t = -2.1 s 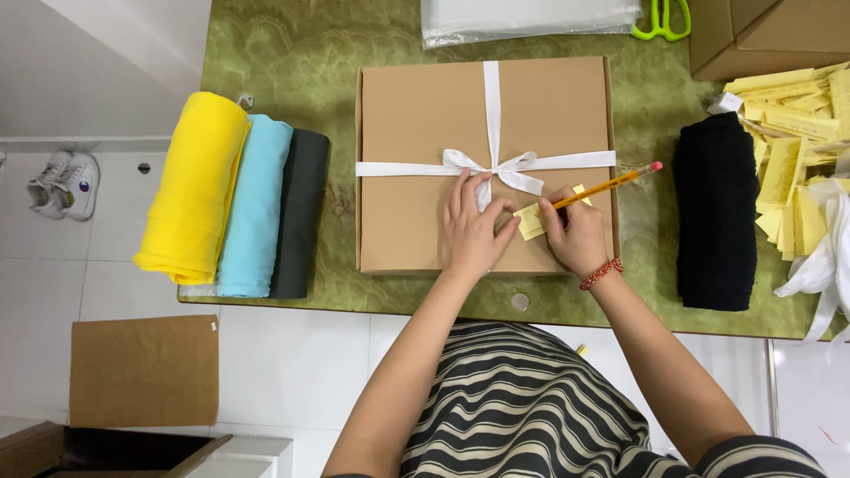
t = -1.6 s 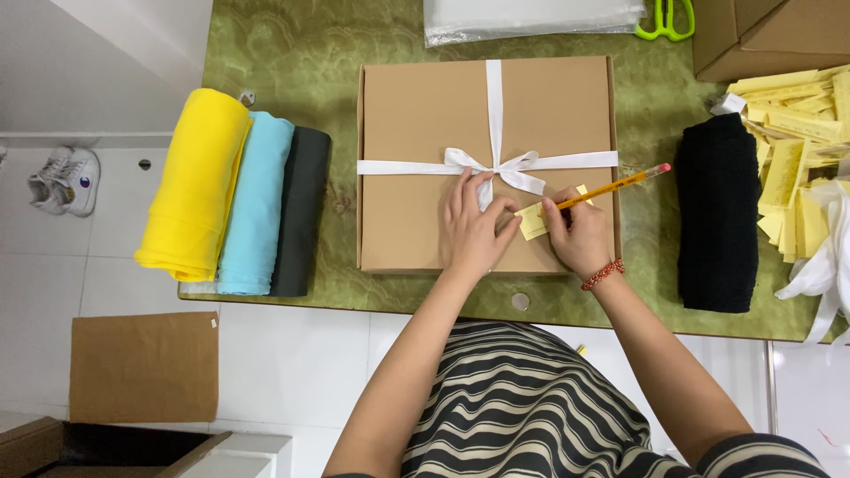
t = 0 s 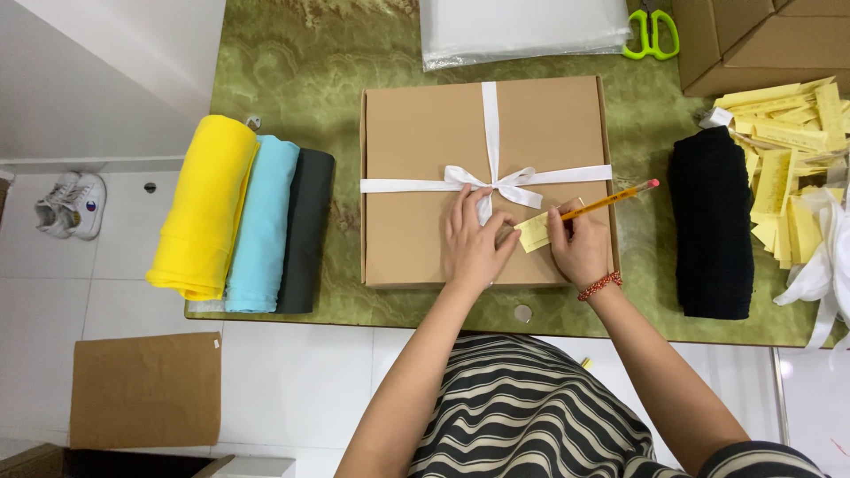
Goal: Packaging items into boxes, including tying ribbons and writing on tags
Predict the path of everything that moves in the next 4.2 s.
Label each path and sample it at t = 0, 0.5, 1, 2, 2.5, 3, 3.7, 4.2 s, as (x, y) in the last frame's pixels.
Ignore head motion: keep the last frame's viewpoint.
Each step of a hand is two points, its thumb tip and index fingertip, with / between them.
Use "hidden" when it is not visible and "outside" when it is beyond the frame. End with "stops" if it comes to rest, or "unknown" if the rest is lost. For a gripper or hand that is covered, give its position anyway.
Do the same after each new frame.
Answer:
yellow pencil: (607, 200) (608, 201) (641, 194) (624, 193) (624, 194) (628, 192) (637, 188) (637, 190)
right hand: (551, 212)/(556, 217) (548, 214)/(552, 220) (573, 199)/(572, 204) (562, 206)/(565, 211) (564, 205)/(568, 211) (568, 204)/(571, 209) (573, 199)/(576, 206) (575, 198)/(578, 205)

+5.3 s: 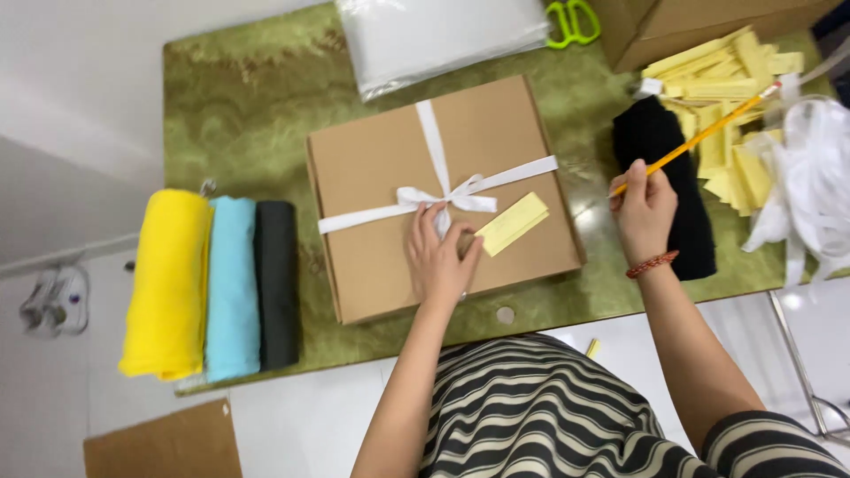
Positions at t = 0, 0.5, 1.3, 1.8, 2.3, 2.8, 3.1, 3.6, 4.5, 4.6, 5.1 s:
yellow pencil: (693, 141) (748, 186) hidden hidden hidden hidden hidden hidden hidden hidden hidden
yellow paper tag: (511, 224) (513, 225) (518, 223) (492, 178) (493, 143) (472, 155) (489, 150) (469, 162) (446, 171) stops
left hand: (483, 241)/(470, 233) (492, 238)/(477, 235) (497, 231)/(486, 237) (465, 184)/(455, 190) (443, 158)/(427, 143) (441, 156)/(425, 149) (438, 171)/(431, 177) (443, 174)/(441, 177) (431, 184)/(405, 170) (433, 187)/(407, 173) (438, 190)/(411, 177)
right hand: (641, 160)/(617, 187) (713, 225)/(723, 251) (708, 181)/(716, 190) (516, 167)/(517, 165) (515, 138)/(522, 133) (494, 150)/(500, 142) (512, 146)/(520, 137) (486, 155)/(489, 142) (460, 158)/(475, 150) (461, 160)/(475, 150) (446, 178)/(469, 135)

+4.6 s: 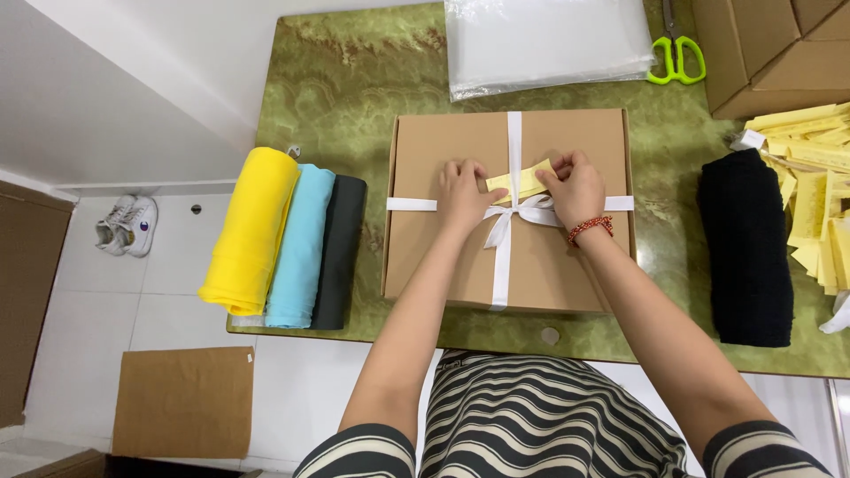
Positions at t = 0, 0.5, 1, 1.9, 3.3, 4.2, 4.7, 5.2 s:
yellow paper tag: (519, 183) (522, 182) (522, 183) (520, 154) (310, 22) stops
cardboard box with white ribbon: (511, 207) (511, 207) (510, 208) (514, 186) (306, 47) stops
left hand: (504, 195)/(481, 177) (508, 200)/(484, 181) (434, 192)/(417, 187) (392, 189)/(388, 206) (206, 88)/(203, 117) (280, 76)/(246, 69) (465, 107)/(444, 102) (479, 87)/(479, 92)
right hand: (537, 175)/(553, 169) (520, 189)/(554, 152) (596, 180)/(625, 149) (638, 225)/(636, 224) (382, 66)/(395, 64) (447, 151)/(457, 123) (559, 162)/(587, 131) (560, 161)/(584, 130)

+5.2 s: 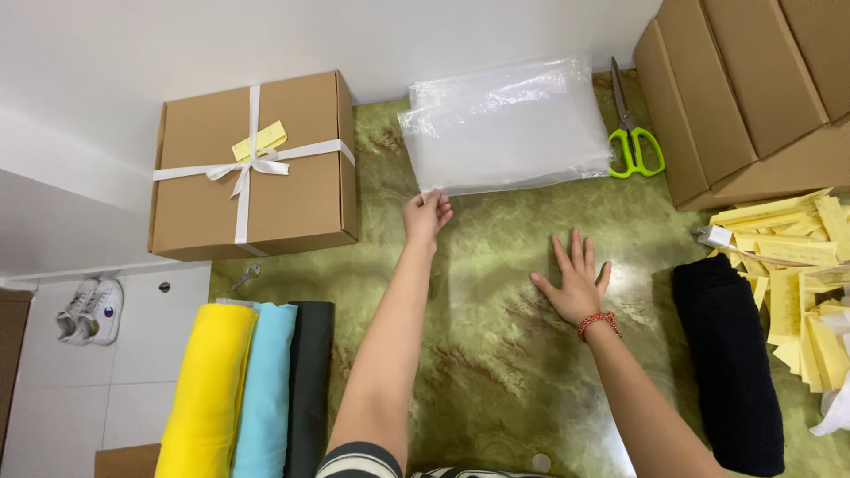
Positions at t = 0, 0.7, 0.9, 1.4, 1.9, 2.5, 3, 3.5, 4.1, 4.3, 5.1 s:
clear plastic zip bag: (506, 131) (494, 237) (499, 233) (530, 258) (514, 236) (505, 237) (496, 249) (496, 249) (496, 251) (496, 247) (481, 243)
left hand: (438, 190)/(440, 193) (438, 321)/(441, 325) (441, 320)/(443, 322) (426, 226)/(435, 232) (464, 254)/(447, 233) (501, 367)/(509, 335) (493, 376)/(494, 340) (493, 372)/(495, 341) (492, 369)/(495, 344) (484, 365)/(492, 342) (465, 347)/(483, 316)
right hand: (529, 273)/(551, 236) (532, 278)/(527, 257) (516, 285)/(515, 255) (546, 335)/(549, 322) (547, 343)/(554, 335) (539, 341)/(548, 328) (775, 361)/(815, 363) unknown

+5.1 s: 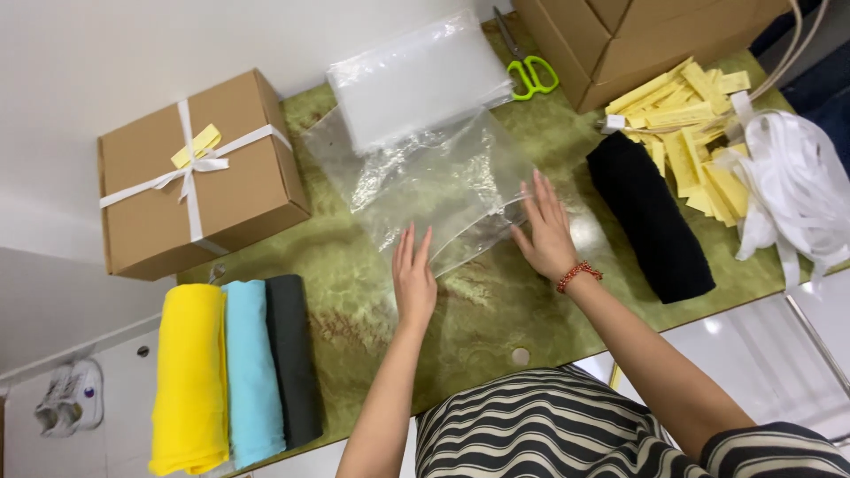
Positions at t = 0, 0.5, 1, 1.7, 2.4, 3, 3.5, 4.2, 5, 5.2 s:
rolled black cloth: (649, 218) (637, 224) (602, 258) (537, 274) (523, 268) (547, 287) (506, 268) (466, 211) (416, 182) (414, 185)
left hand: (424, 267)/(430, 230) (447, 269)/(454, 269) (435, 272)/(443, 237) (461, 263)/(482, 226) (422, 284)/(432, 230) (425, 284)/(440, 235) (431, 284)/(451, 254) (434, 295)/(383, 264) (409, 296)/(371, 268) (417, 288)/(400, 259)
right hand: (513, 226)/(522, 190) (610, 226)/(654, 193) (580, 256)/(613, 228) (516, 263)/(533, 240) (520, 235)/(518, 256) (542, 275)/(545, 254) (491, 254)/(496, 230) (479, 214)/(488, 208) (422, 189)/(454, 159) (409, 207)/(462, 171)

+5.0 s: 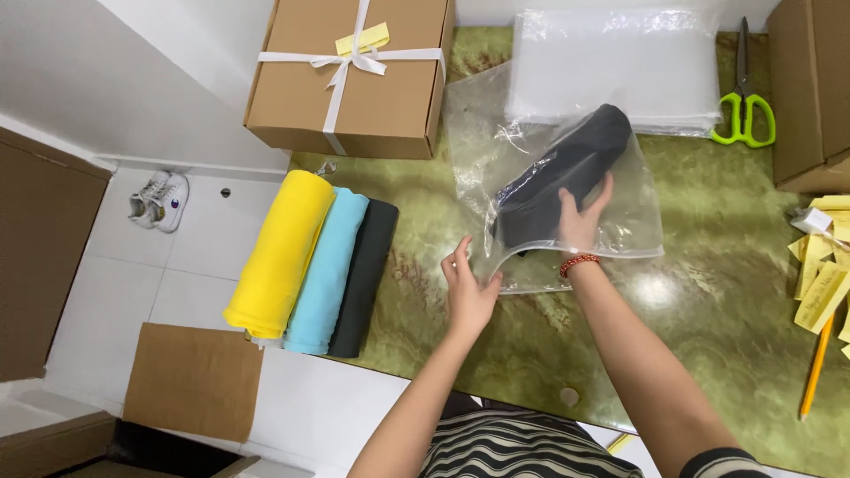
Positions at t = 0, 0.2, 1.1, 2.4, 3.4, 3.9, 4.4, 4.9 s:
clear plastic zip bag: (551, 177) (548, 180) (586, 283) (576, 253) (557, 264) (549, 274) (553, 273) (547, 264)
rolled black cloth: (562, 178) (555, 178) (588, 299) (564, 170) (550, 168) stops
left hand: (495, 284)/(474, 239) (506, 279)/(506, 245) (504, 346)/(497, 325) (502, 313)/(495, 290) (464, 316)/(463, 298) (453, 323)/(445, 301) (504, 237)/(496, 198) (517, 244)/(515, 210)
right hand: (559, 185)/(609, 170) (536, 196)/(607, 186) (558, 335)/(563, 306) (559, 224)/(554, 174) (584, 315)/(627, 287) (611, 397)/(597, 400) (589, 231)/(582, 203) (548, 242)/(547, 211)

